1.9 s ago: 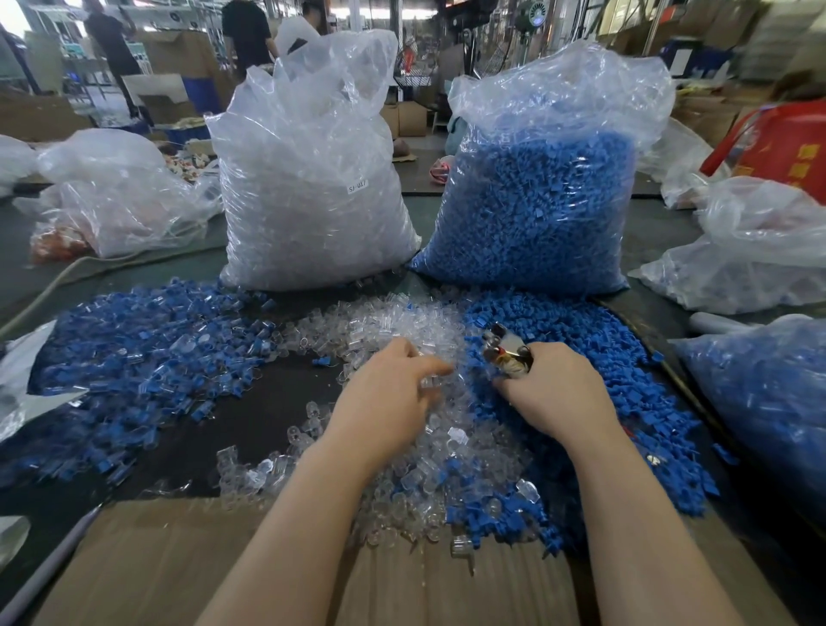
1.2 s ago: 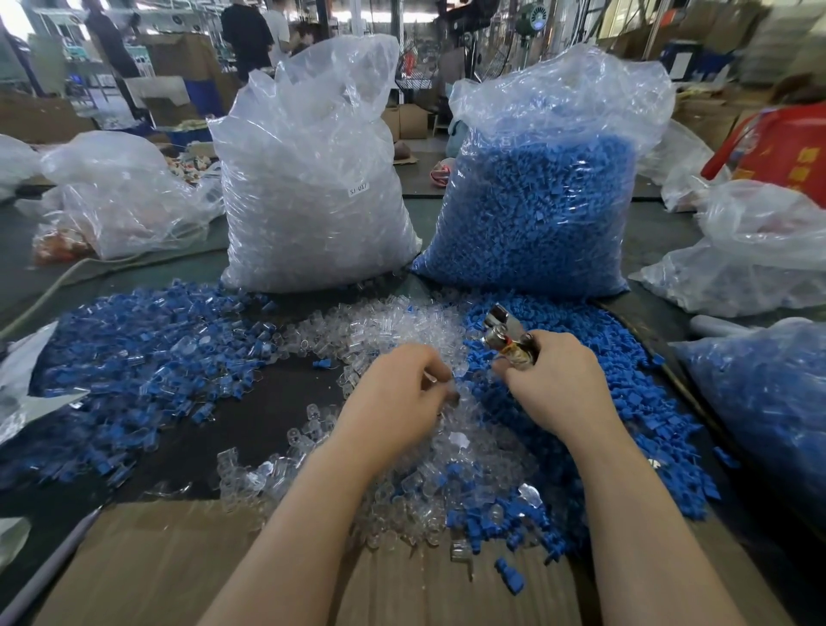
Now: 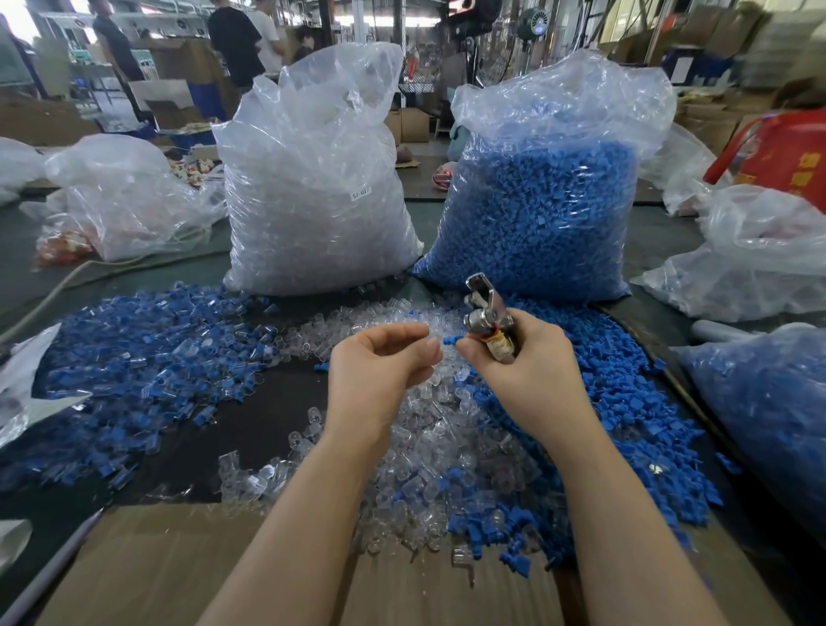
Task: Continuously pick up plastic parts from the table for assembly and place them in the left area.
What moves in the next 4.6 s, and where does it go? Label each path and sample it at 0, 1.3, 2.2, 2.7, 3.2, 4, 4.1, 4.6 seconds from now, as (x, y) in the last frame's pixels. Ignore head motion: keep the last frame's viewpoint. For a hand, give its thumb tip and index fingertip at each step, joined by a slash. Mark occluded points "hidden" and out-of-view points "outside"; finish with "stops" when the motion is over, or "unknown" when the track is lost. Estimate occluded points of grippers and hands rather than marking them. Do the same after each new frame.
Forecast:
metal pliers with taped handle: (492, 324) (479, 341) (476, 344) (517, 341) (519, 358) (489, 376) (488, 377) (495, 367)
small blue plastic parts: (450, 341) (448, 324) (449, 320) hidden hidden hidden hidden hidden
left hand: (437, 345)/(429, 333) (439, 329)/(440, 325) (444, 334)/(447, 328) unknown
right hand: (457, 339)/(471, 344) (461, 363)/(475, 368) (467, 364)/(466, 364) (510, 356)/(521, 367) (521, 378)/(534, 385) (496, 392)/(508, 394) (496, 394)/(508, 394) (495, 381)/(511, 389)

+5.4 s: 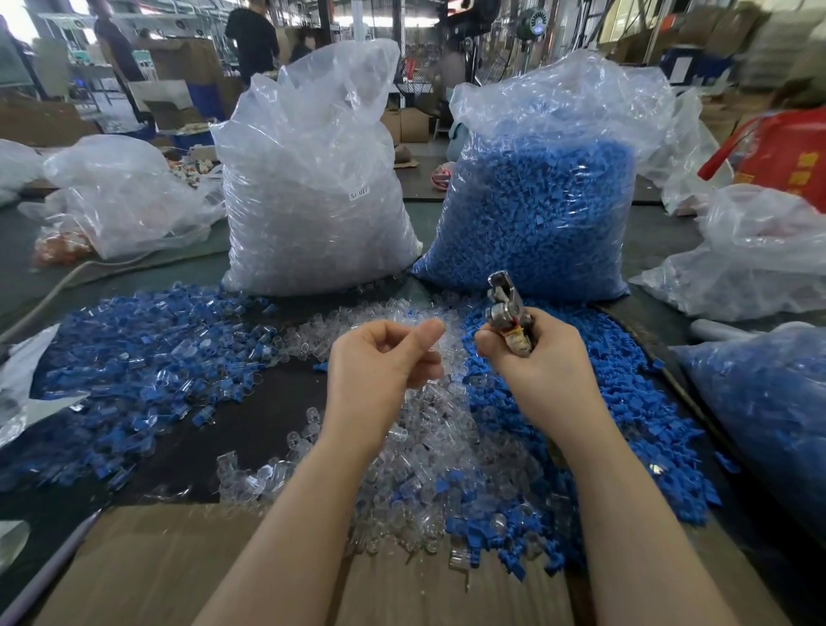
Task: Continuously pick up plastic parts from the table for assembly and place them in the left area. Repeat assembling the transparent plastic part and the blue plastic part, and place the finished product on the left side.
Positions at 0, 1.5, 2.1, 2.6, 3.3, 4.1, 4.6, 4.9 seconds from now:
metal pliers with taped handle: (511, 320) (485, 319) (476, 337) (475, 340) (474, 345) (471, 344) (469, 341) (474, 338)
small blue plastic parts: hidden (450, 329) (443, 322) (445, 318) (446, 322) (444, 322) (442, 319) (314, 301)
left hand: (445, 321)/(429, 340) (439, 329)/(437, 332) (433, 326)/(436, 328) (438, 326)/(438, 325) (438, 332)/(442, 330) (436, 332)/(440, 330) (432, 327)/(435, 325) (314, 313)/(320, 304)
right hand: (478, 329)/(487, 336) (458, 334)/(459, 340) (454, 356)/(468, 361) (457, 361)/(476, 372) (466, 368)/(475, 375) (466, 366)/(469, 371) (461, 364)/(470, 371) (460, 357)/(472, 362)

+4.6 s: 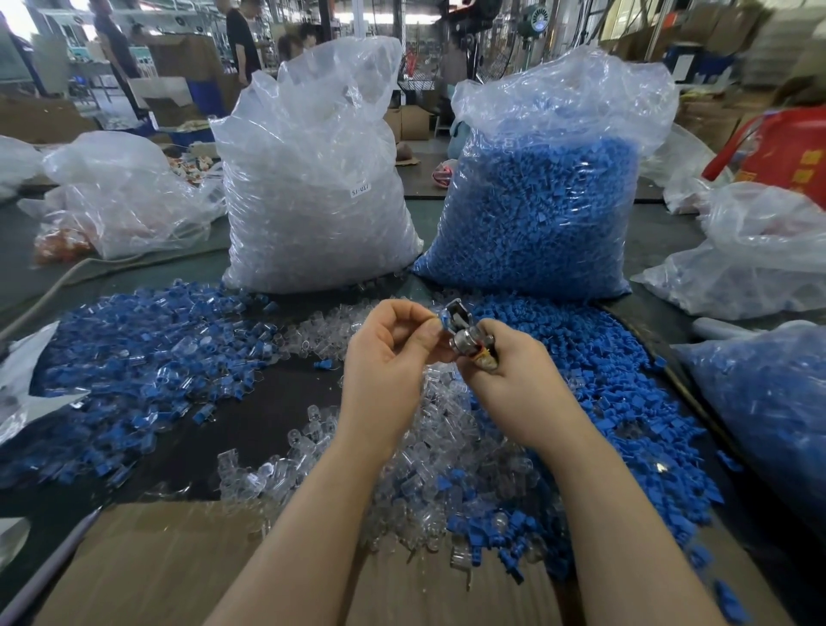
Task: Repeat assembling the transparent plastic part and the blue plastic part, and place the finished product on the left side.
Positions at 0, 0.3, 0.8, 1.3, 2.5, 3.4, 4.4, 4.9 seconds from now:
metal pliers with taped handle: (471, 338) (476, 335) (466, 344) (456, 342) (497, 355) (501, 300) (500, 292) (502, 288)
small blue plastic parts: (444, 316) (315, 298) hidden hidden hidden hidden hidden hidden
small blue plastic parts: hidden hidden hidden hidden hidden (463, 342) (457, 330) (458, 321)
small clear plastic parts: hidden hidden hidden hidden hidden (428, 346) (442, 326) (446, 320)
left hand: (434, 324)/(437, 323) (316, 310)/(322, 301) (161, 357)/(176, 344) (475, 361)/(456, 375) (412, 394)/(420, 382) (435, 356)/(430, 339) (436, 335)/(438, 322) (456, 328)/(447, 322)
right hand: (463, 362)/(472, 369) (462, 355)/(475, 360) (459, 360)/(475, 365) (468, 374)/(471, 361) (501, 373)/(517, 377) (469, 339)/(476, 345) (461, 325)/(460, 323) (461, 320)/(467, 322)

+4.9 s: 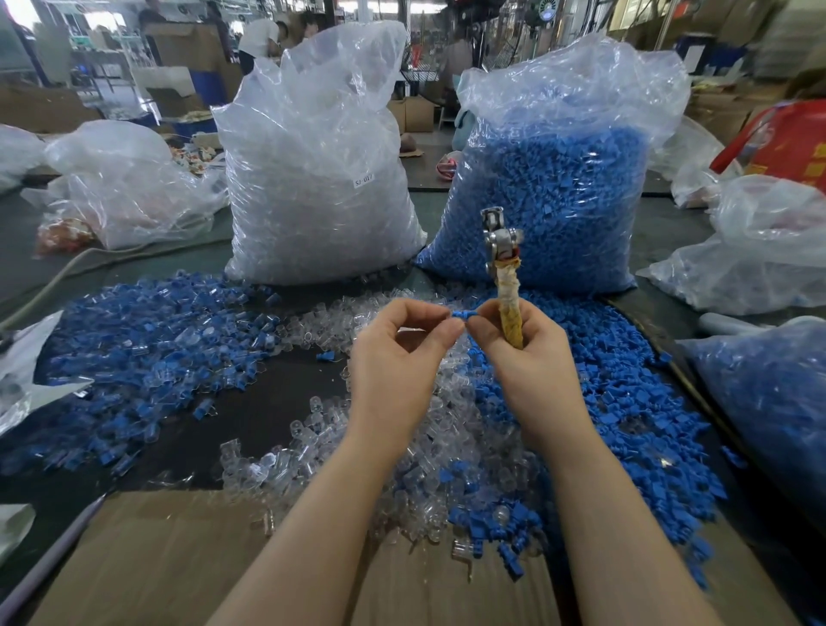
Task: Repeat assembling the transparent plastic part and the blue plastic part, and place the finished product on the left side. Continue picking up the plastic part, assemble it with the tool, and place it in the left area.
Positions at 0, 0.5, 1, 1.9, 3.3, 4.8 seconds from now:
metal pliers with taped handle: (507, 281) (512, 279) (484, 283) (474, 284) (467, 338) (450, 344)
small blue plastic parts: (462, 315) (467, 320) (457, 318) (452, 325) (415, 304) (401, 306)
small clear plastic parts: (450, 314) (453, 315) (446, 322) hidden (408, 300) (395, 301)
left hand: (460, 322)/(451, 316) (453, 326)/(448, 312) (451, 327)/(448, 311) (445, 337)/(452, 316) (412, 310)/(403, 297) (400, 309)/(390, 289)
right hand: (466, 314)/(472, 316) (472, 314)/(475, 317) (460, 322)/(472, 334) (452, 326)/(462, 337) (465, 392)/(464, 370) (462, 401)/(445, 367)

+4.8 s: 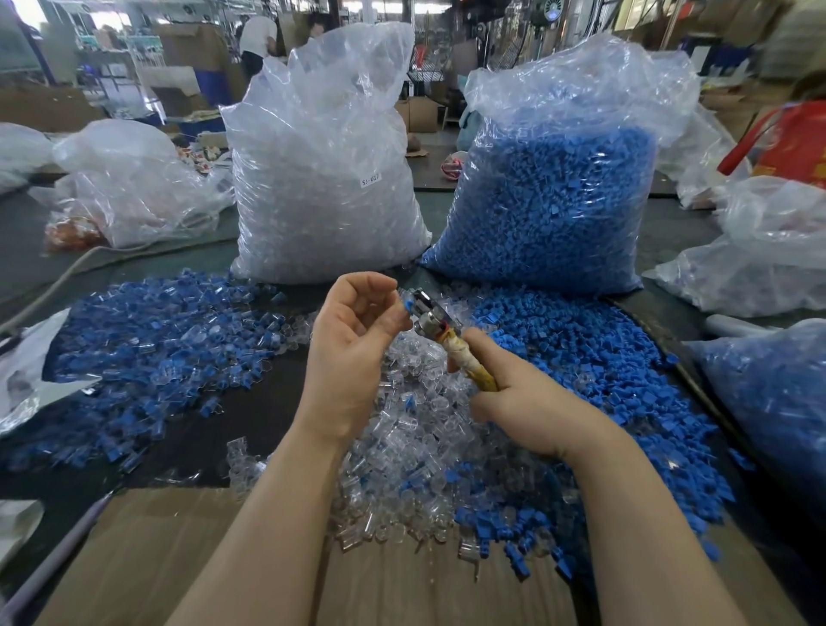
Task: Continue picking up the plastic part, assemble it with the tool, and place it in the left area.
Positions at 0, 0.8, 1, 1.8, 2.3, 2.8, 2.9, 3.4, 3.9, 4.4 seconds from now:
metal pliers with taped handle: (456, 343) (505, 332) (523, 334) (518, 343) (498, 352) (500, 339) (501, 331) (519, 296) (498, 280) (492, 280)
small blue plastic parts: (408, 305) (263, 306) hidden hidden hidden hidden hidden hidden hidden hidden
left hand: (406, 307)/(397, 288) (266, 306)/(269, 306) (205, 336)/(211, 329) (380, 386)/(396, 370) (396, 383)/(400, 378) (414, 350)/(422, 338) (419, 352)/(429, 337) (430, 326)/(434, 324) (449, 323)/(447, 317) (455, 323)/(457, 315)
right hand: (468, 400)/(450, 366) (501, 356)/(505, 345) (536, 357)/(539, 359) (530, 370)/(545, 375) (507, 371)/(521, 372) (509, 368)/(522, 357) (506, 363)/(514, 352) (495, 330)/(500, 332) (464, 314)/(473, 315) (463, 315)/(468, 320)

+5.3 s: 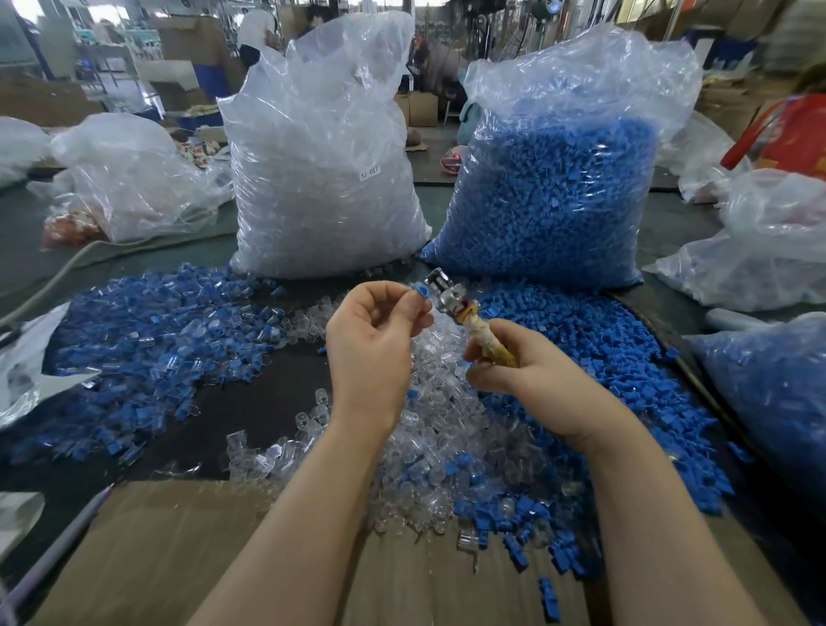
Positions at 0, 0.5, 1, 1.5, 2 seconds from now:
metal pliers with taped handle: (475, 325) (467, 327) (466, 329) (520, 338) (532, 352)
small blue plastic parts: (421, 290) (421, 291) (420, 290) (263, 306) hidden
left hand: (414, 297)/(416, 298) (412, 297)/(414, 298) (413, 299)/(415, 298) (263, 310)/(269, 306) (229, 341)/(242, 321)
right hand: (460, 375)/(464, 362) (465, 377)/(478, 360) (476, 378)/(476, 368) (507, 351)/(549, 357) (515, 364)/(575, 357)

